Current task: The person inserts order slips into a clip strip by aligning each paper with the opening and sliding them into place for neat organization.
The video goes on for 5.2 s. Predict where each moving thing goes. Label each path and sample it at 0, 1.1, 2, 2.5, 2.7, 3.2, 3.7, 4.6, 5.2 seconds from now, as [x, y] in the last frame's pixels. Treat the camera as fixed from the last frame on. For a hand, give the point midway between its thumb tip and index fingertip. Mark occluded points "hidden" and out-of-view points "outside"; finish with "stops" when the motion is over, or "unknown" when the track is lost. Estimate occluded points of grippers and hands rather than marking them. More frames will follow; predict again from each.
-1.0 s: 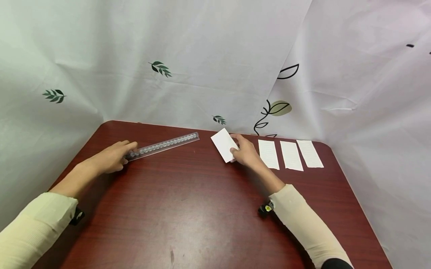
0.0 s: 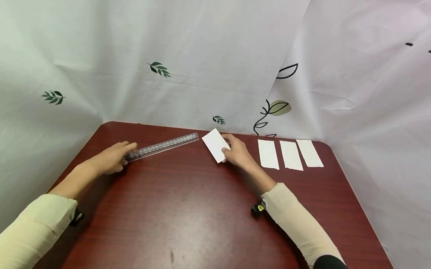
white paper order slip: [216, 146] [209, 147] [203, 147] [202, 148] [201, 148] [199, 149] [198, 149] [196, 149] [192, 150]
right hand: [220, 142] [211, 144] [206, 144] [204, 144] [203, 144] [201, 144] [200, 144] [197, 145] [194, 146]

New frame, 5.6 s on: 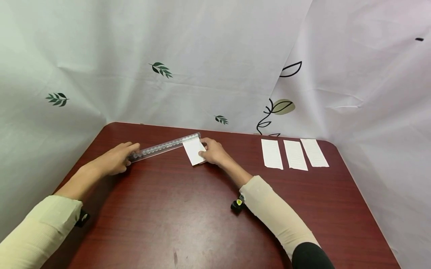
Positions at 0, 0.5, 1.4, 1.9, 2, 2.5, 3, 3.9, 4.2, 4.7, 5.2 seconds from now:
white paper order slip: [195, 150] [193, 151] [190, 151] [187, 153] [187, 154] [186, 154] [184, 155] [181, 156] [179, 156] [178, 157] [176, 157]
right hand: [196, 147] [195, 147] [192, 148] [189, 148] [188, 149] [188, 150] [185, 150] [183, 152] [180, 153] [178, 154] [176, 155]

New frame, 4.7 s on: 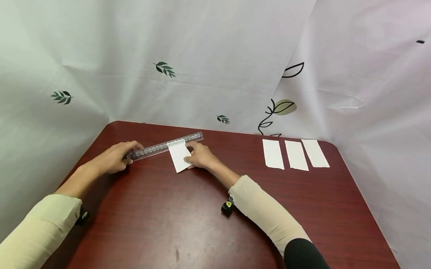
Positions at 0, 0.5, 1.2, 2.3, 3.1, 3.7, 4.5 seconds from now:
white paper order slip: [180, 156] [178, 156] [173, 158] [168, 161] [162, 163] [155, 165] [153, 166]
right hand: [180, 153] [178, 154] [173, 156] [168, 158] [161, 161] [154, 163] [152, 164]

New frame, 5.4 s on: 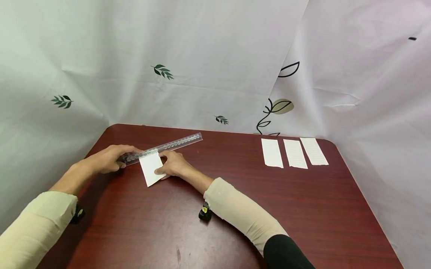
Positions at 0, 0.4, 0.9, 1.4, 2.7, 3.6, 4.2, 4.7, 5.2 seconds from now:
white paper order slip: [152, 167] [147, 170] [144, 171] stops
right hand: [152, 165] [147, 167] [143, 167] [142, 168] [156, 168] [162, 169] [172, 165] [174, 166] [185, 164]

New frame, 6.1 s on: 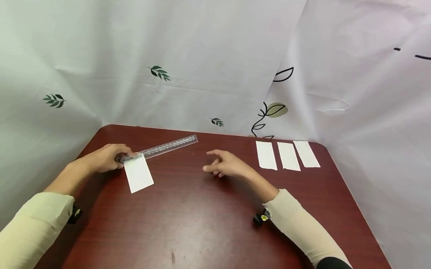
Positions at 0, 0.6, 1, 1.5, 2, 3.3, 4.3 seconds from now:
right hand: [201, 162] [222, 161] [232, 161] [245, 159] [251, 159] [271, 153] [278, 150]

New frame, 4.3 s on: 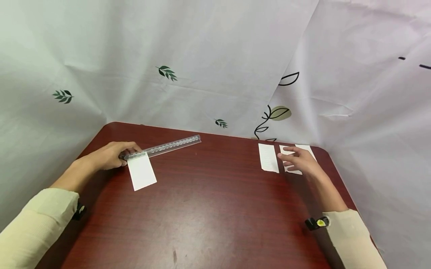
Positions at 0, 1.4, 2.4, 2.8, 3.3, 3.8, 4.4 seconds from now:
right hand: [281, 152] [285, 151] [292, 154] [294, 156] [297, 156] [301, 156] [304, 158]

